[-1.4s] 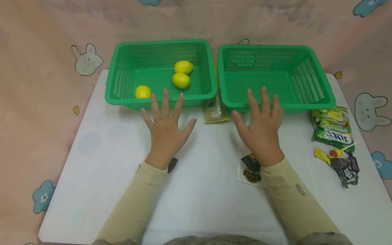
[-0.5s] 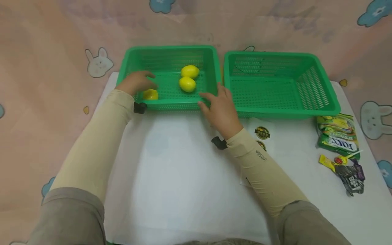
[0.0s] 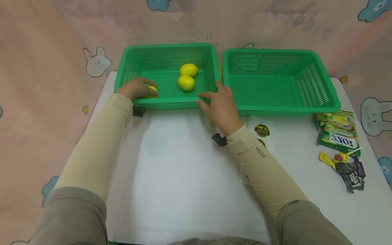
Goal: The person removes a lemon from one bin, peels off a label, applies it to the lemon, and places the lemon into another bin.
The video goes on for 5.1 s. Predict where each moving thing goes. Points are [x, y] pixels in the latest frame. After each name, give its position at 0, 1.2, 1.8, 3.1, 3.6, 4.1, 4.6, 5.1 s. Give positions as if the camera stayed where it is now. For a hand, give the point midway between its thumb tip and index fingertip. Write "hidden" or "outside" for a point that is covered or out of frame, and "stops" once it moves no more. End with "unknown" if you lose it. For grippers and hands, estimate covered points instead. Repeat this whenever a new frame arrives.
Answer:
yellow lemon: [151, 91] [190, 134] [190, 134] [190, 134] [190, 134] [190, 134] [191, 133] [199, 118]
round black and gold sticker: [254, 177] [254, 177] [254, 177] [254, 175] [253, 175] [257, 173] [231, 138] [202, 118]
white sticker backing sheet: [259, 149] [259, 149] [259, 149] [251, 151] [253, 152] [256, 147] stops
left hand: [158, 89] [204, 129] [248, 163] [252, 168] [251, 169] [246, 160] [198, 133] [206, 117]
right hand: [199, 98] [218, 92] [261, 165] [261, 175] [260, 177] [263, 173] [237, 138] [208, 116]

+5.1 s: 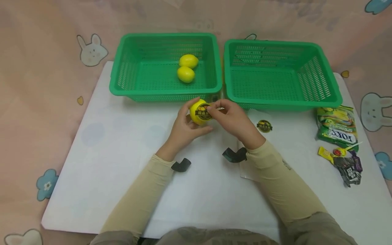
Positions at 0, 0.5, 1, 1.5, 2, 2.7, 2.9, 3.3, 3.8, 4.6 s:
yellow lemon: [200, 112] [202, 109] [206, 109] [209, 109] [212, 106] [250, 69] [260, 74] stops
round black and gold sticker: [204, 112] [203, 110] [205, 108] [209, 108] [212, 103] [253, 66] [262, 73] hidden hidden hidden
left hand: [207, 111] [199, 100] [203, 102] [204, 102] [208, 100] [255, 63] [266, 68] [270, 60] [194, 92] [200, 53]
right hand: [209, 110] [214, 102] [204, 103] [212, 101] [219, 105] [281, 103] [282, 102] [282, 103] [266, 87] [202, 92]

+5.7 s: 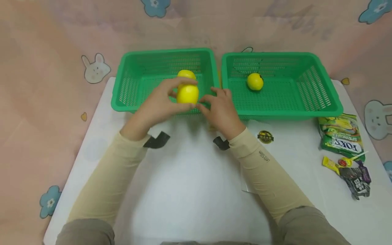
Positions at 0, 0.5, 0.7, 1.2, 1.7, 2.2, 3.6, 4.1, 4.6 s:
yellow lemon: [187, 95] [194, 142] [194, 142] [194, 142] [194, 142] [194, 142] [205, 129] [210, 124] [214, 125]
round black and gold sticker: [265, 137] [265, 137] [265, 137] [265, 137] [267, 139] [267, 137] [216, 129] [211, 125] [214, 126]
white sticker backing sheet: [263, 143] [263, 143] [263, 143] [263, 143] [257, 160] [256, 160] [250, 188] stops
left hand: [197, 95] [202, 140] [208, 134] [256, 133] [261, 134] [259, 134] [210, 129] [212, 115] [210, 113]
right hand: [199, 104] [200, 104] [215, 103] [280, 135] [276, 139] [273, 140] [225, 130] [223, 123] [215, 119]

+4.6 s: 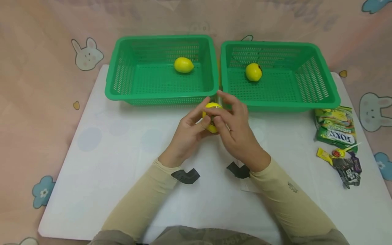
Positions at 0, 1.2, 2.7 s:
yellow lemon: [213, 117] [214, 114] [258, 95]
left hand: [209, 105] [214, 108] [262, 63]
right hand: [214, 111] [225, 105] [276, 103]

